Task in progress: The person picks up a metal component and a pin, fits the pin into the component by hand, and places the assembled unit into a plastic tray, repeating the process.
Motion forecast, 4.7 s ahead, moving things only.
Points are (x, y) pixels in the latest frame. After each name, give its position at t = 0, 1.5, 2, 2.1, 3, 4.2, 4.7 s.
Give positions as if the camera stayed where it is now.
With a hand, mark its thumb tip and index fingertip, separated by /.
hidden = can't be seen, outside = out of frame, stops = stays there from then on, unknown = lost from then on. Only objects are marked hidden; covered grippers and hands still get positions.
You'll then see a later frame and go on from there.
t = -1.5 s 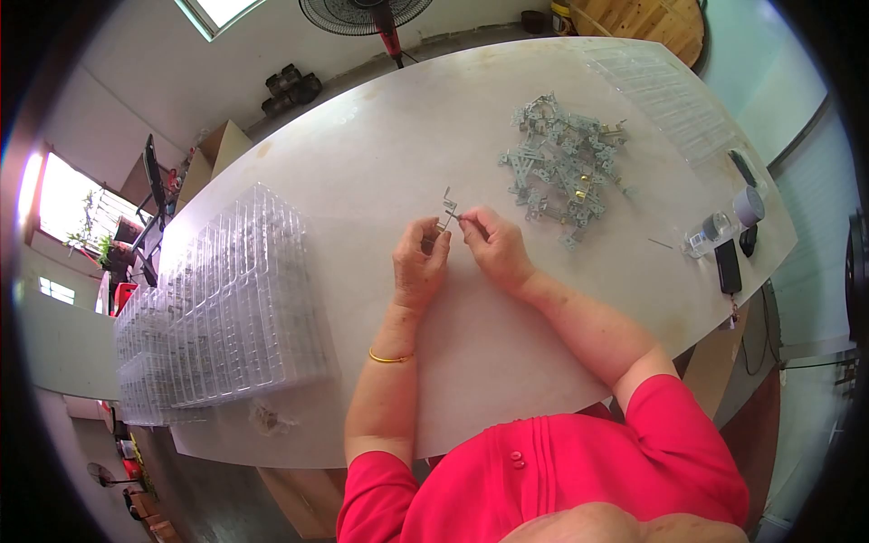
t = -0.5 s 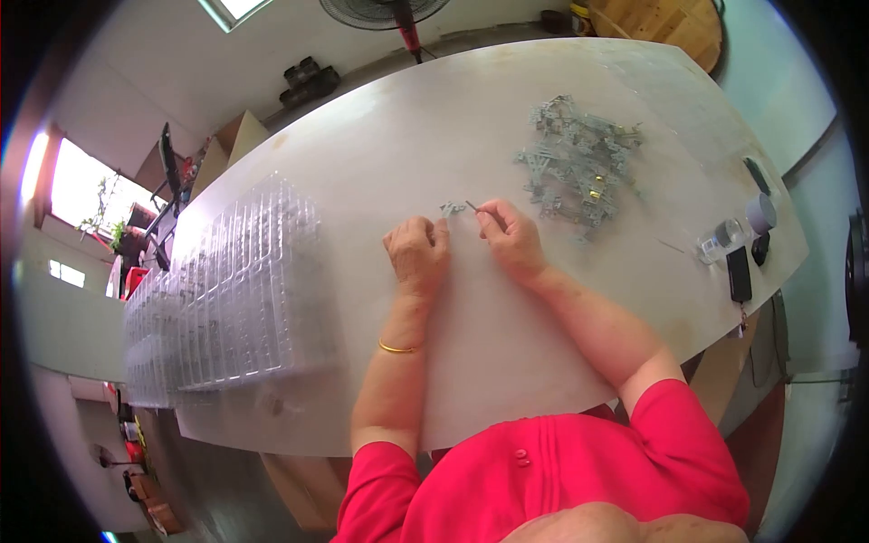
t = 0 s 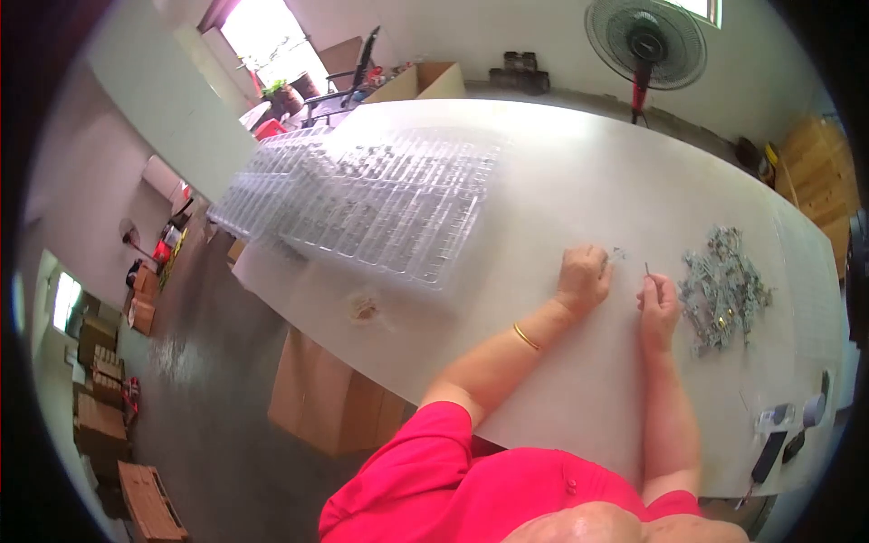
thin metal pin: (648, 270) (648, 269) (646, 269) (647, 272) hidden hidden (617, 305)
bent metal bracket: (616, 255) (387, 147) (348, 163) hidden hidden hidden hidden
left hand: (611, 267)/(606, 264) (386, 150)/(382, 152) (383, 157)/(378, 158) (383, 154)/(379, 156) (714, 344)/(716, 339) (737, 308)/(728, 306) (617, 263)/(607, 268)
right hand: (650, 278)/(646, 280) (650, 279)/(647, 278) (649, 280)/(645, 280) (649, 281)/(645, 280) (606, 317)/(602, 315) (608, 323)/(608, 321) (625, 310)/(619, 310)

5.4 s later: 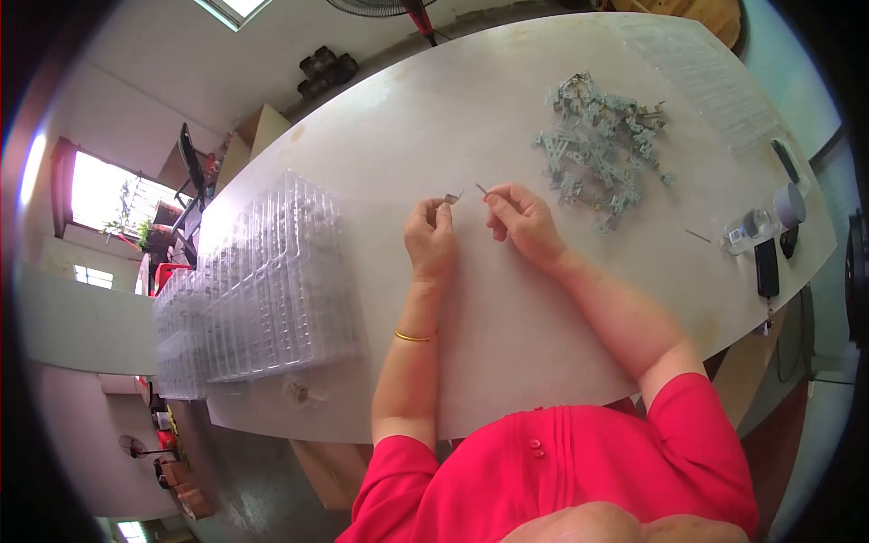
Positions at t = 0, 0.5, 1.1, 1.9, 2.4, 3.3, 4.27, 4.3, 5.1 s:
bent metal bracket: (451, 200) (456, 203) (459, 203) (467, 211) (482, 218) (459, 205) (480, 222) stops
left hand: (446, 204)/(441, 203) (446, 207)/(450, 206) (447, 209)/(451, 207) (458, 214)/(460, 210) (470, 222)/(472, 219) (447, 211)/(452, 207) (469, 226)/(472, 223) (469, 227)/(472, 224) (457, 224)/(463, 222)

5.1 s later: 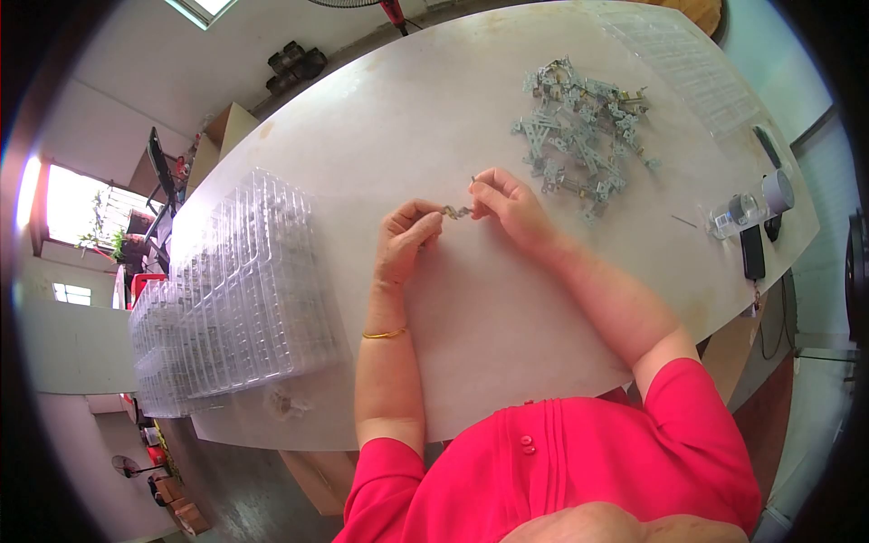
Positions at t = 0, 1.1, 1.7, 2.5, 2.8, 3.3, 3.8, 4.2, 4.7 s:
thin metal pin: (474, 179) (467, 179) (452, 196) (448, 199) (457, 190) (457, 191) (456, 194) (453, 194) (464, 191)
bent metal bracket: (455, 212) (425, 200) (440, 196) (450, 206) (462, 212) (432, 196) (440, 198) (450, 204) (469, 219)
left hand: (437, 217)/(442, 214) (408, 196)/(423, 183) (430, 202)/(435, 195) (448, 211)/(447, 206) (455, 217)/(454, 211) (422, 199)/(427, 195) (426, 202)/(431, 195) (442, 210)/(442, 202) (460, 224)/(458, 219)
right hand: (475, 186)/(473, 193) (473, 185)/(467, 186) (461, 201)/(455, 203) (461, 205)/(458, 205) (466, 197)/(465, 200) (465, 200)/(466, 207) (465, 201)/(467, 203) (470, 194)/(459, 198) (468, 193)/(465, 201)

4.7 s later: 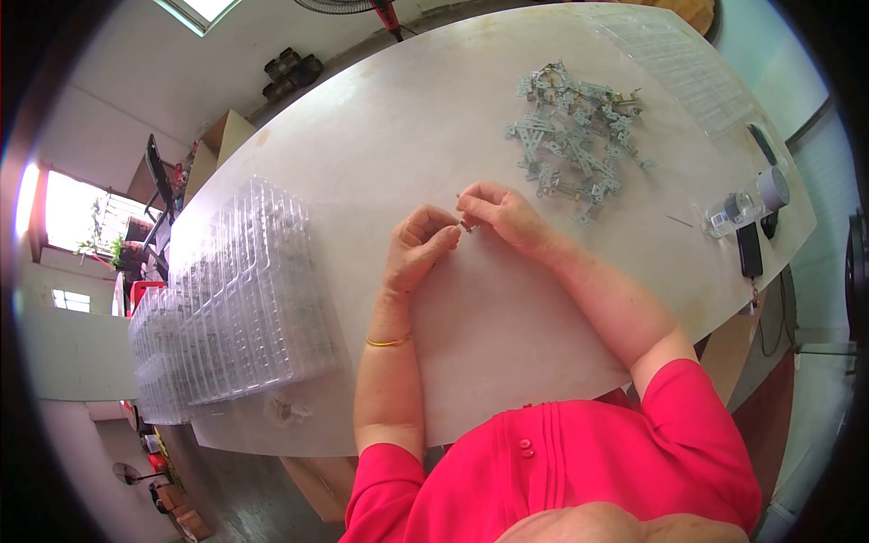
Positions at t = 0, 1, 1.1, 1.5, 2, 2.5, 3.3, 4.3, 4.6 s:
thin metal pin: (459, 197) (473, 175) (474, 174) (451, 194) (454, 201) (452, 208) (470, 175) stops
bent metal bracket: (464, 224) (461, 205) (461, 197) (440, 181) (448, 187) (444, 187) (460, 203) (238, 280) (181, 390)
left hand: (456, 229)/(453, 224) (454, 225)/(456, 199) (454, 222)/(453, 197) (447, 216)/(432, 181) (455, 222)/(439, 187) (448, 217)/(435, 186) (452, 219)/(445, 206) (246, 309)/(233, 304) (164, 376)/(166, 376)
right hand: (464, 198)/(460, 206) (481, 179)/(473, 181) (481, 177)/(474, 178) (462, 204)/(459, 200) (466, 210)/(462, 204) (466, 211)/(468, 209) (481, 182)/(478, 183) stops

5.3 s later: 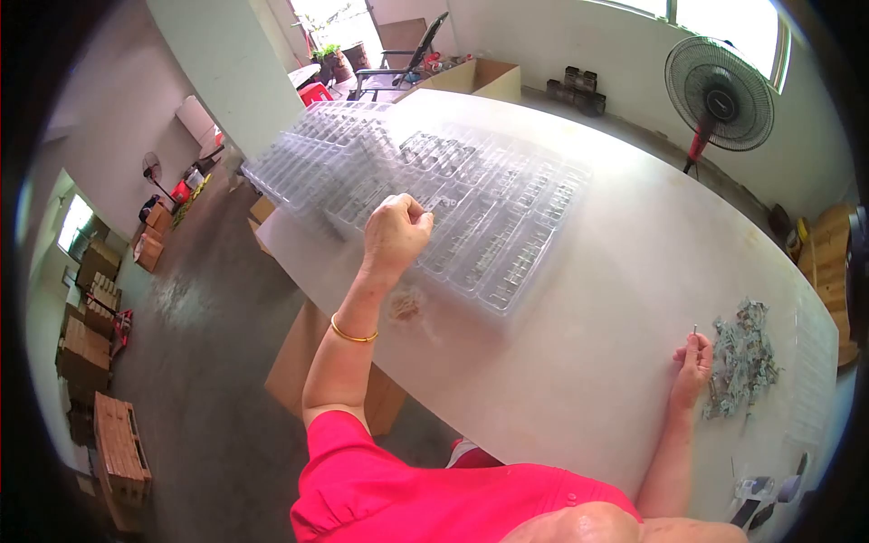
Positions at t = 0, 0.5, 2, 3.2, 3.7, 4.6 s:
thin metal pin: (695, 330) (693, 330) (647, 357) hidden hidden (635, 364)
bent metal bracket: hidden hidden hidden (717, 382) (705, 342) (661, 305)
bent metal bracket: hidden hidden hidden (690, 384) (703, 346) (680, 334)
left hand: (426, 216)/(417, 216) (436, 216)/(424, 218) (741, 425)/(752, 413) (714, 373)/(711, 374) (693, 341)/(688, 340) (649, 304)/(645, 303)
right hand: (695, 338)/(690, 337) (694, 338)/(690, 337) (645, 375)/(649, 366) (643, 364)/(639, 363) (629, 362)/(629, 363) (641, 371)/(644, 371)

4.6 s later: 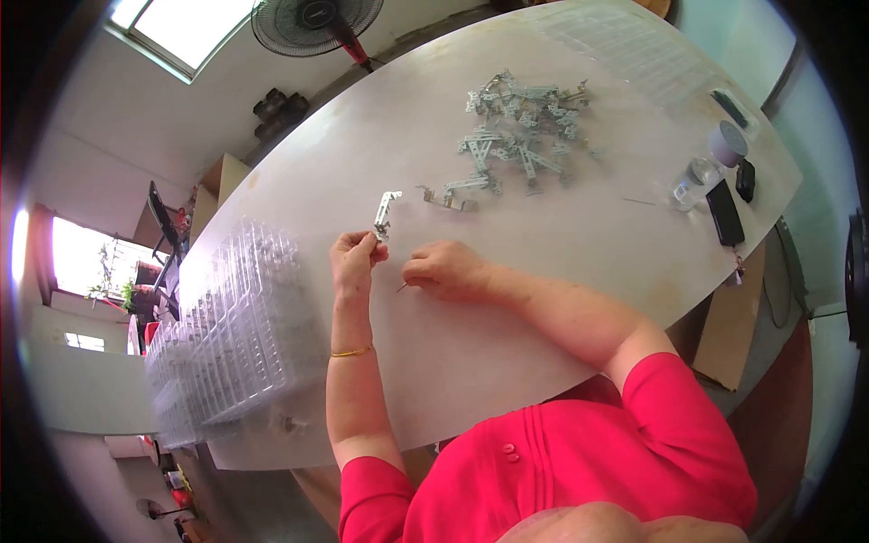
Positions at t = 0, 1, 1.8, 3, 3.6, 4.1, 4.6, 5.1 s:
thin metal pin: (402, 286) (405, 222) (401, 236) (404, 229) (404, 235) (403, 235) (411, 231) (412, 218)
bent metal bracket: (384, 214) (390, 232) (396, 244) (385, 245) (401, 246) (412, 247) (402, 249) (394, 249)
left hand: (372, 230)/(372, 231) (386, 238)/(391, 240) (393, 249)/(394, 246) (380, 248)/(385, 245) (395, 252)/(396, 248) (405, 255)/(406, 251) (397, 252)/(403, 252) (375, 246)/(391, 229)
right hand: (416, 282)/(417, 279) (417, 229)/(416, 234) (414, 240)/(413, 237) (414, 235)/(417, 238) (414, 238)/(416, 236) (421, 235)/(413, 242) (418, 232)/(417, 233) (421, 223)/(416, 226)

